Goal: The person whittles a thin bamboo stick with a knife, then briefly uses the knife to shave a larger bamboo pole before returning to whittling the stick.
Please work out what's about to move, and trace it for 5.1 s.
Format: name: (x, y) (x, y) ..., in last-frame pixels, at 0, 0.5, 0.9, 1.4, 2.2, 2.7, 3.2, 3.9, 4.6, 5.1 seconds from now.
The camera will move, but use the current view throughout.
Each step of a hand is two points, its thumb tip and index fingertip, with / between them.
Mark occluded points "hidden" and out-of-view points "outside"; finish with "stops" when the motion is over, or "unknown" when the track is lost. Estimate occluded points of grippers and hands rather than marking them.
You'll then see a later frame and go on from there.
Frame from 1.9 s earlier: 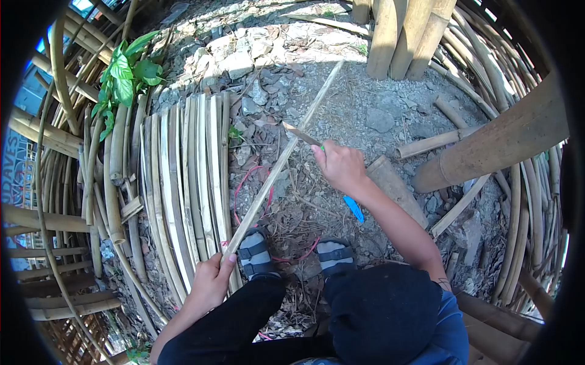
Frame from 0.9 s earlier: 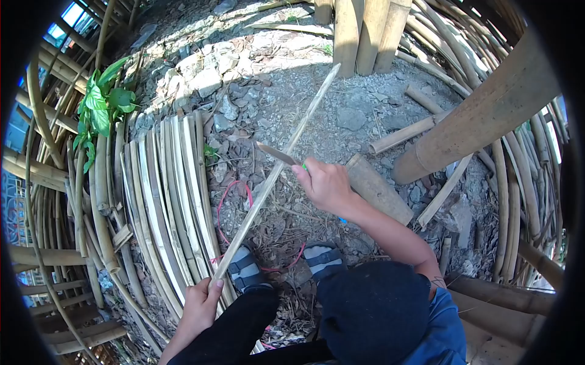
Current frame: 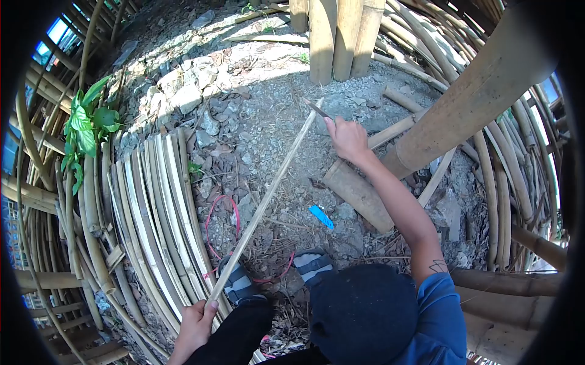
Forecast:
thin bamboo stick: (262, 207) (266, 212) (263, 208) (260, 214) (263, 200) (223, 212) (224, 198) (228, 201) stops
knife with green handle: (324, 116) (323, 120) (313, 130) (326, 126) (354, 109) (268, 175) (217, 261) (223, 261) (219, 264) (219, 265)
left hand: (214, 302)/(209, 319) (213, 305)/(210, 322) (212, 303)/(210, 321) (209, 304)/(208, 323) (203, 307)/(202, 326) (205, 288)/(210, 295) (205, 262)/(219, 269) (208, 267)/(219, 277) (214, 265)/(217, 272) (216, 267)/(220, 277)
right hand: (325, 120)/(338, 128) (327, 127)/(338, 135) (317, 137)/(331, 142) (326, 131)/(338, 138) (355, 111)/(367, 121) (271, 188)/(284, 184) (220, 271)/(236, 263) (225, 269)/(242, 263) (225, 271)/(241, 269) (225, 270)/(242, 271)

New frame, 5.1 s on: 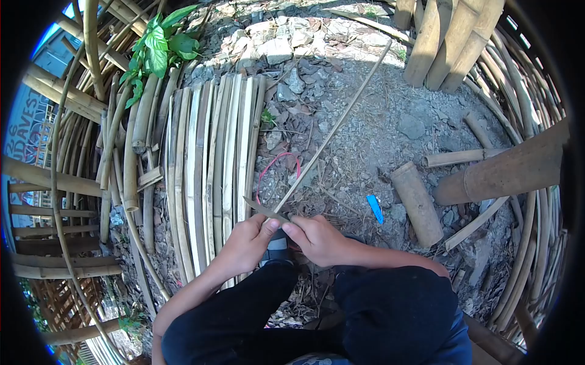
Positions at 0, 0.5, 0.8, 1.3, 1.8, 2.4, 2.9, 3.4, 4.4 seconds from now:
thin bamboo stick: (312, 162) (311, 163) (311, 163) (311, 162) (303, 160) (310, 158) (324, 156) (331, 157) (329, 156)
knife with green handle: (279, 218) (280, 216) (282, 216) (281, 218) (299, 191) (339, 139) (351, 133) (351, 146) (436, 125)
left hand: (276, 219)/(271, 230) (274, 217)/(270, 228) (275, 217)/(271, 230) (276, 217)/(270, 229) (269, 218)/(259, 236) (269, 222)/(263, 234) (267, 229)/(259, 249) (263, 236)/(256, 256) (252, 238)/(249, 256)
right hand: (285, 224)/(299, 232) (281, 227)/(299, 228) (283, 226)/(301, 227) (282, 227)/(299, 227) (304, 202)/(316, 209) (342, 147)/(352, 161) (355, 141)/(364, 155) (356, 154)/(369, 169) (439, 113)/(430, 130)

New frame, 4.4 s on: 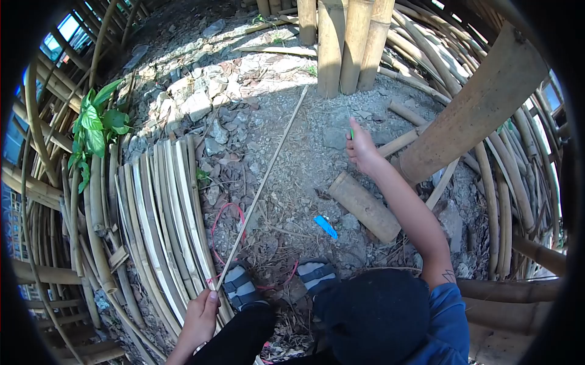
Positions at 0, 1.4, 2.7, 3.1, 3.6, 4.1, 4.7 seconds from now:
thin bamboo stick: (255, 200) (263, 213) (220, 194) (225, 220) (193, 294) (213, 232) (193, 286)
knife with green handle: (351, 130) (318, 101) (324, 133) (327, 198) (343, 173) (388, 137) (193, 302)
left hand: (212, 292)/(217, 308) (218, 297)/(221, 310) (193, 285)/(201, 301) (195, 283)/(193, 294) (200, 308)/(187, 308) (165, 301)/(161, 310) (182, 334)/(178, 326)
right hand: (351, 118)/(347, 138) (325, 106)/(325, 97) (312, 137)/(321, 146) (322, 203)/(334, 203) (337, 179)/(333, 195) (407, 162)/(387, 177) (199, 326)/(217, 313)

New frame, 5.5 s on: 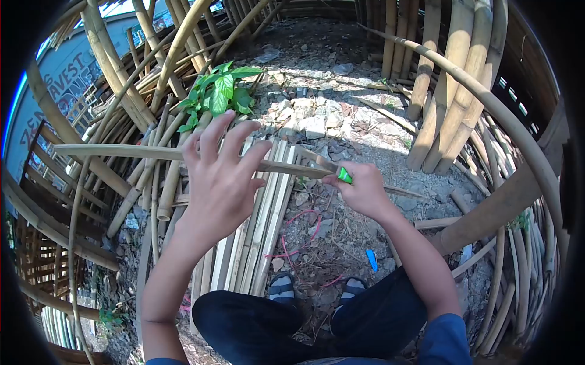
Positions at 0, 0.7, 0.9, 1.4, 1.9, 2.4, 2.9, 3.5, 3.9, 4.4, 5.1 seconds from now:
thin bamboo stick: (279, 168) (333, 138) (333, 141) (315, 127) (352, 132) (380, 155) (343, 141) (356, 175) (334, 182) stops
knife with green handle: (335, 170) (355, 148) (359, 145) (392, 130) (433, 119) (401, 154) (360, 182) (327, 204) (385, 165) (330, 204) (352, 186)
left hand: (258, 173)/(263, 156) (320, 178)/(336, 182) (315, 175)/(336, 179) (308, 170)/(311, 156) (299, 221)/(306, 202) (319, 221)/(316, 196) (312, 196)/(318, 190) (317, 209)/(313, 217) (300, 214)/(293, 222) (305, 214)/(301, 211) (303, 216)/(298, 214)
right hand: (323, 183)/(332, 180) (329, 142)/(328, 154) (332, 140)/(331, 153) (366, 124)/(362, 127) (417, 109)/(403, 104) (373, 141)/(370, 151) (362, 189)/(355, 197) (324, 209)/(345, 213) (378, 175)/(387, 190) (327, 212)/(343, 218) (350, 193)/(363, 203)

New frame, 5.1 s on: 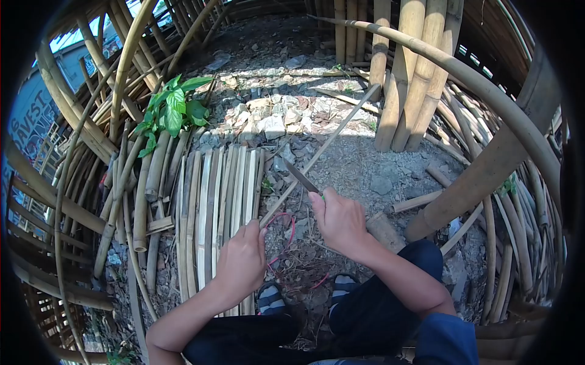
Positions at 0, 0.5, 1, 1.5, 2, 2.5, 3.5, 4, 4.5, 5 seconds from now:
thin bamboo stick: (292, 186) (291, 182) (294, 185) (289, 190) (289, 189) (287, 203) (278, 198) (284, 200) (281, 196) (284, 195)
knife with green handle: (312, 188) (310, 187) (335, 160) (310, 188) (339, 149) (307, 193) (326, 178) (324, 176) (350, 142) (343, 151)
left hand: (264, 232)/(258, 231) (262, 234)/(258, 229) (257, 242)/(251, 243) (254, 243)/(248, 250) (252, 244)/(246, 252) (249, 254)/(247, 260) (236, 260)/(232, 266) (242, 262)/(237, 266) (238, 261)/(234, 253) (240, 262)/(237, 253)
right hand: (311, 197)/(328, 204) (309, 197)/(328, 198) (339, 171)/(353, 182) (312, 196)/(331, 196) (338, 158)/(353, 165) (312, 201)/(326, 202) (324, 187)/(339, 188) (324, 183)/(341, 185) (353, 147)/(361, 163) (345, 157)/(352, 170)

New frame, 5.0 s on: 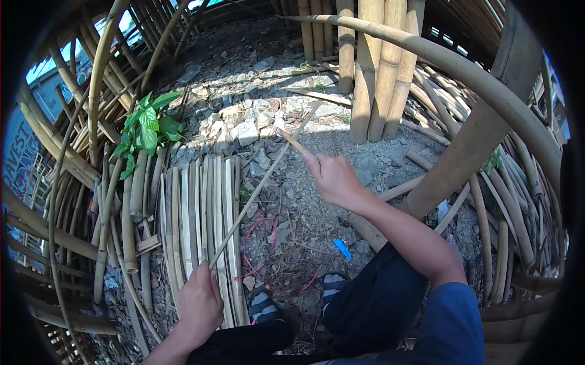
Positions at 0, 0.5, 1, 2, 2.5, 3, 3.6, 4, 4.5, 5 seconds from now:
thin bamboo stick: (247, 204) (246, 200) (248, 206) (238, 195) (242, 202) stops
knife with green handle: (303, 151) (281, 179) (317, 124) (375, 136) (381, 183) (380, 200) (381, 211) (385, 208) (388, 199) (388, 201)
left hand: (212, 276)/(209, 266) (212, 271)/(209, 265) (210, 279)/(208, 273) (204, 269)/(203, 266) (212, 263)/(210, 262) stops
right hand: (304, 157)/(317, 169) (281, 185)/(301, 187) (314, 135)/(330, 152) (379, 125)/(366, 133) (381, 178)/(382, 181) (380, 198)/(383, 199) (384, 205)/(386, 211) (392, 199)/(391, 206) (397, 189)/(395, 191) (401, 188)/(396, 199)

